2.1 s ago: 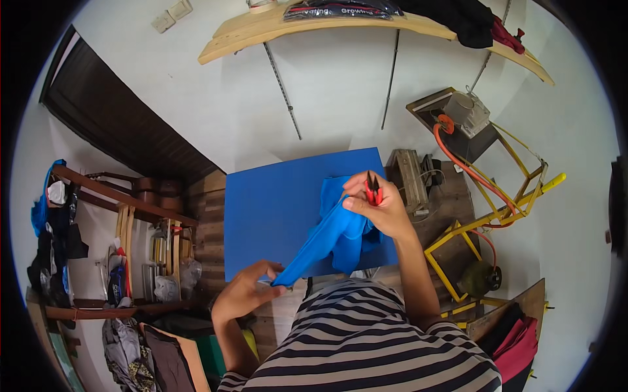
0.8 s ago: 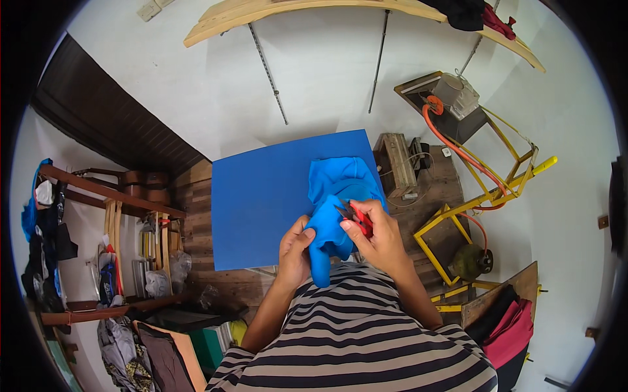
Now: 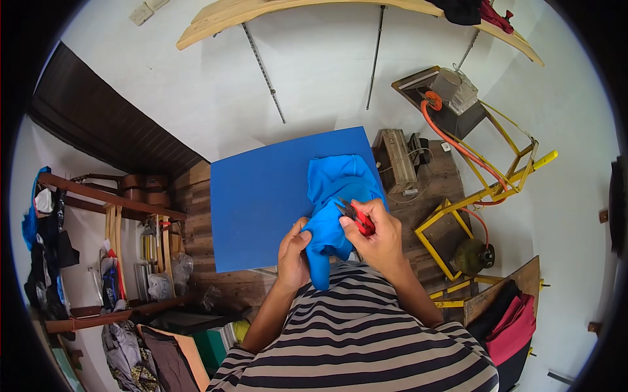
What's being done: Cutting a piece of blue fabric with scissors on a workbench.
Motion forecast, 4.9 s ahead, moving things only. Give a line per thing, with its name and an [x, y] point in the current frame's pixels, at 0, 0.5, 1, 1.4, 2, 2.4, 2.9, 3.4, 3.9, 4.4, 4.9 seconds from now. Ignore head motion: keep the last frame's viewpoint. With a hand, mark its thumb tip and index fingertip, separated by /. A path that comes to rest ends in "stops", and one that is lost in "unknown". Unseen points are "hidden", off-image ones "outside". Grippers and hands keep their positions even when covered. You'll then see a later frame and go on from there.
red-handled thread snips: [357, 218] [358, 217] [359, 217] [361, 218] [363, 218] [363, 217] [361, 218] [390, 197] [382, 192] [348, 230] [348, 227]
right hand: [342, 223]/[358, 208] [342, 221]/[358, 211] [343, 222]/[360, 210] [345, 221]/[360, 212] [345, 222]/[362, 208] [346, 221]/[363, 209] [346, 218]/[359, 211] [371, 196]/[368, 186] [361, 195]/[359, 199] [332, 237]/[349, 218] [334, 233]/[351, 219]

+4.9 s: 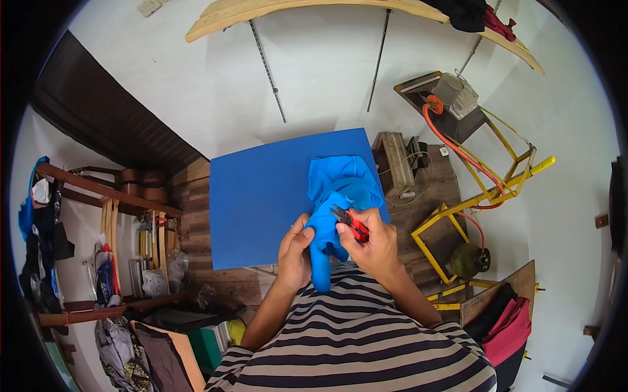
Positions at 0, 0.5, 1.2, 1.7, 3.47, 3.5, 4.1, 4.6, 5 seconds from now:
red-handled thread snips: [351, 223] [354, 225] [373, 198] [368, 172] [352, 219] [352, 219] [373, 178] [370, 160] [365, 180]
left hand: [308, 226]/[313, 232] [312, 223]/[316, 230] [316, 223]/[322, 229] [332, 248]/[341, 238] [316, 228]/[332, 208] [316, 228]/[332, 208] [316, 225]/[332, 212] [313, 246]/[325, 245] [297, 225]/[314, 229]
right hand: [338, 229]/[355, 216] [339, 230]/[356, 217] [354, 198]/[351, 193] [353, 177]/[357, 184] [345, 223]/[355, 209] [345, 224]/[354, 210] [355, 181]/[353, 183] [352, 163]/[353, 172] [358, 184]/[363, 179]

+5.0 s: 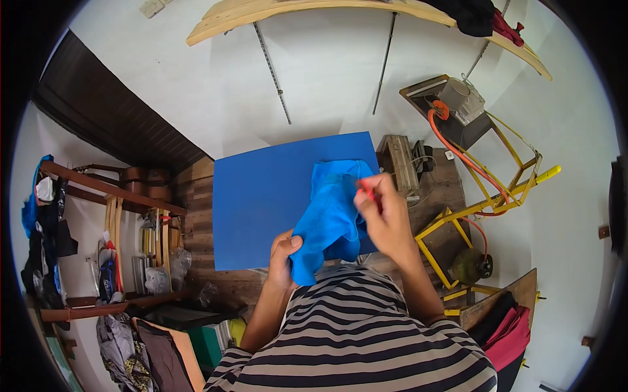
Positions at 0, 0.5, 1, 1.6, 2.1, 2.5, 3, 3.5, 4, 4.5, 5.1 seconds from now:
bright blue fabric garment: [333, 216] [330, 217] [331, 216] [330, 217] [335, 207] [337, 215] [340, 207] [327, 201] [336, 202] [329, 208] [295, 205]
red-handled thread snips: [366, 190] [358, 212] [358, 214] [355, 221] [349, 229] [380, 194] [384, 157] [354, 178] [363, 196] [355, 216] [315, 201]
left hand: [296, 234]/[314, 237] [300, 244]/[318, 240] [308, 242]/[325, 236] [309, 239]/[327, 235] [309, 236]/[326, 231] [306, 241]/[326, 232] [296, 245]/[319, 227] [291, 220]/[314, 198] [311, 221]/[332, 200] [308, 237]/[329, 211] [274, 216]/[299, 191]
right hand: [358, 195]/[364, 190] [350, 217]/[358, 208] [349, 220]/[358, 207] [346, 226]/[356, 215] [339, 239]/[349, 225] [362, 199]/[367, 184] [366, 158]/[371, 166] [347, 187]/[357, 178] [354, 201]/[365, 191] [343, 222]/[357, 210] [308, 207]/[317, 195]

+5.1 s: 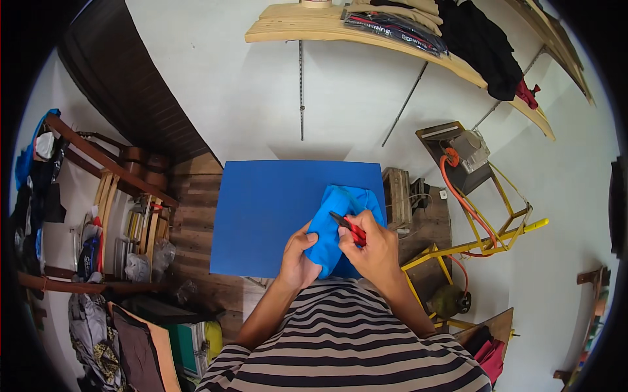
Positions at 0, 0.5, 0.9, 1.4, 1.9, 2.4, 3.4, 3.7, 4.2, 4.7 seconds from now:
bright blue fabric garment: [331, 227] [325, 209] [323, 214] [317, 213] [319, 219] [317, 237] [319, 227] [315, 214] [285, 235] [290, 241]
red-handled thread snips: [349, 227] [333, 229] [321, 236] [321, 242] [314, 257] [360, 200] [392, 218] [321, 250] [322, 231] [331, 217]
left hand: [312, 235]/[334, 215] [302, 227]/[327, 212] [290, 229]/[319, 215] [289, 223]/[310, 221] [300, 225]/[308, 232] [286, 225]/[285, 235] [279, 188]/[281, 185] [295, 153]/[299, 146] [285, 184]/[287, 180] [311, 200]/[308, 197]
right hand: [342, 231]/[353, 222] [323, 234]/[336, 225] [314, 242]/[324, 236] [309, 245]/[322, 232] [312, 263]/[316, 247] [346, 203]/[343, 209] [355, 227]/[382, 227] [283, 256]/[315, 254] [306, 244]/[325, 221] [322, 226]/[336, 203]

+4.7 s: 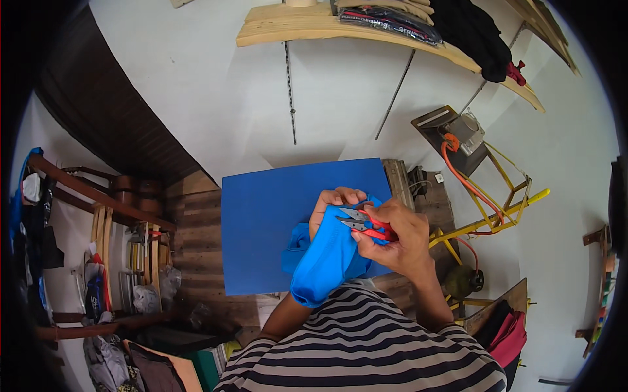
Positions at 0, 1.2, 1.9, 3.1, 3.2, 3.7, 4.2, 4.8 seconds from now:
bright blue fabric garment: [324, 255] [327, 251] [326, 234] [331, 226] [331, 227] [333, 231] [330, 223] [348, 205]
red-handled thread snips: [366, 223] [359, 237] [356, 244] [340, 260] [340, 265] [333, 277] [358, 279] [423, 204]
left hand: [339, 209]/[334, 205] [344, 189]/[342, 184] [335, 181]/[331, 173] [316, 165]/[313, 161] [317, 165]/[313, 161] [315, 161]/[310, 158] [305, 159]/[302, 156] [304, 148]/[294, 143]
right hand: [356, 234]/[370, 209] [350, 248]/[361, 230] [349, 250]/[362, 234] [334, 265]/[348, 255] [333, 269]/[347, 257] [330, 279]/[340, 268] [323, 293]/[348, 257] [401, 201]/[401, 200]

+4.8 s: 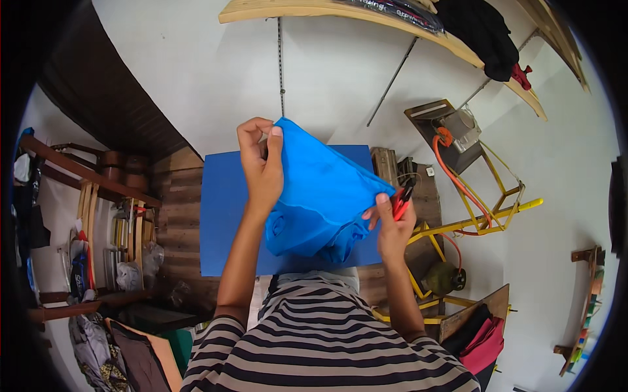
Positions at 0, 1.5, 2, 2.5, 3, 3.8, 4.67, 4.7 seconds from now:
bright blue fabric garment: [319, 194] [310, 159] [253, 194] [245, 150] [306, 215] [309, 205] [338, 231] [338, 231]
red-handled thread snips: [403, 200] [482, 119] [321, 203] [330, 185] [349, 178] [349, 219] [400, 185] [396, 184]
left hand: [276, 131]/[266, 125] [207, 98]/[244, 90] [184, 102]/[204, 105] [125, 93]/[182, 75] [272, 203]/[255, 168] [306, 165]/[288, 167] [314, 222]/[314, 203] [327, 228]/[330, 204]
right hand: [379, 195]/[380, 193] [491, 100]/[483, 102] [301, 208]/[298, 199] [308, 183]/[313, 186] [336, 169]/[346, 184] [319, 218]/[335, 209] [384, 179]/[379, 203] [380, 177]/[377, 205]

